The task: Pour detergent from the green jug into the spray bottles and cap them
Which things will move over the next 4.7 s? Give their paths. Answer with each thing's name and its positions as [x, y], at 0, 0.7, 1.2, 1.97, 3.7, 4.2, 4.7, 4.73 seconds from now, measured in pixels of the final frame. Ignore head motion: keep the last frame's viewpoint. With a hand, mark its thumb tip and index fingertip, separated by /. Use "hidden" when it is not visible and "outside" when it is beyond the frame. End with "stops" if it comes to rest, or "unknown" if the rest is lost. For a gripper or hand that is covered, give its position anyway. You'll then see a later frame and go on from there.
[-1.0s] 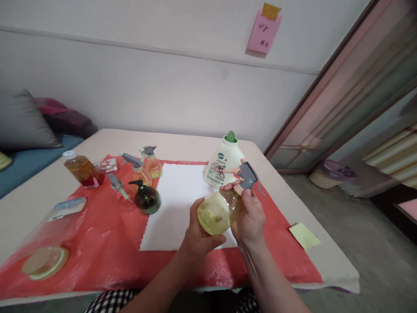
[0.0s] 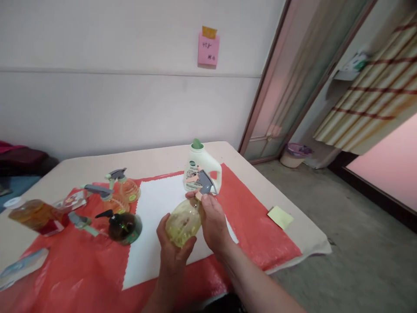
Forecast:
yellow spray bottle with grey trigger: [186, 219] [236, 179] [227, 176] stops
dark green round bottle: [125, 229] [125, 229] [125, 229] [125, 229] [201, 198] [188, 209] [185, 212] [184, 214]
black pump head with tube: [109, 215] [109, 215] [109, 215] [109, 215] [118, 214] [130, 212] [141, 210] [141, 210]
left hand: [190, 230]/[168, 214] [192, 230]/[186, 219] [190, 234]/[189, 226] [139, 229]/[128, 213] [121, 208]/[117, 207] unknown
right hand: [204, 193]/[192, 194] [237, 171]/[239, 168] [232, 177]/[241, 172] [180, 226]/[181, 219] [207, 206]/[209, 194] [197, 211]/[196, 201] [192, 215]/[192, 208] [191, 216]/[191, 209]

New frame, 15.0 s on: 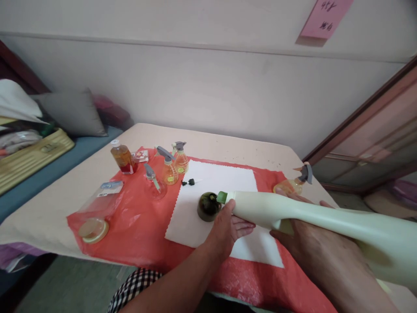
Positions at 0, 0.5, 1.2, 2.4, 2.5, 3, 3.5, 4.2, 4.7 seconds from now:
right hand: [275, 220]/[276, 191] [276, 221]/[276, 195] [274, 221]/[275, 198] [273, 219]/[276, 197] [273, 218]/[275, 196] [274, 220]/[279, 195] [275, 220]/[277, 196] [276, 221]/[276, 201] [271, 222]/[275, 196]

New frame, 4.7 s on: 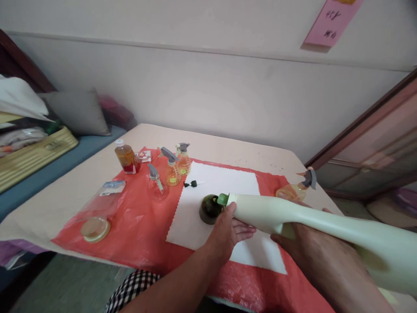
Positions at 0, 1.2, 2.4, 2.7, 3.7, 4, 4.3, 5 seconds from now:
dark green round bottle: [210, 210] [210, 210] [210, 210] [213, 211] [216, 210] [219, 213] stops
black pump head with tube: [192, 184] [192, 184] [192, 184] [192, 184] [192, 184] [190, 184] [223, 157] [253, 188]
pale green detergent jug: [322, 232] [321, 231] [319, 229] [296, 211] [255, 179] stops
left hand: [232, 203]/[245, 214] [231, 202]/[245, 213] [234, 202]/[242, 211] [215, 192]/[213, 193] [220, 222]/[213, 195] [223, 224]/[216, 202] [223, 224]/[217, 198] [222, 224]/[216, 196]

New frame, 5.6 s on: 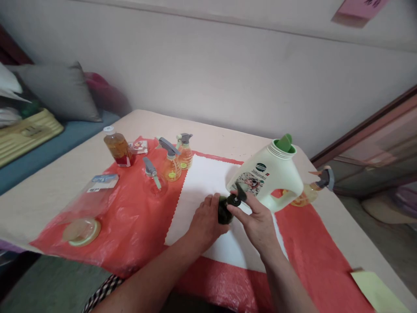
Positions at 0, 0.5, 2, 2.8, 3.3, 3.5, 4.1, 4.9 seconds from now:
dark green round bottle: [223, 210] [222, 210] [232, 226] [233, 228] [234, 227] [239, 229] [277, 249] [312, 215]
black pump head with tube: [236, 198] [231, 198] [262, 216] [271, 216] [274, 217] [267, 214] [312, 216] [345, 211]
left hand: [227, 226]/[221, 195] [226, 226]/[214, 193] [246, 246]/[236, 207] [256, 247]/[242, 208] [262, 250]/[244, 210] [265, 253]/[245, 211] [267, 253]/[242, 204] [247, 239]/[239, 215]
right hand: [229, 204]/[230, 193] [222, 206]/[223, 197] [256, 226]/[252, 210] [266, 243]/[254, 215] [267, 242]/[258, 216] [252, 234]/[258, 216] [301, 231]/[290, 218] [324, 208]/[345, 209]

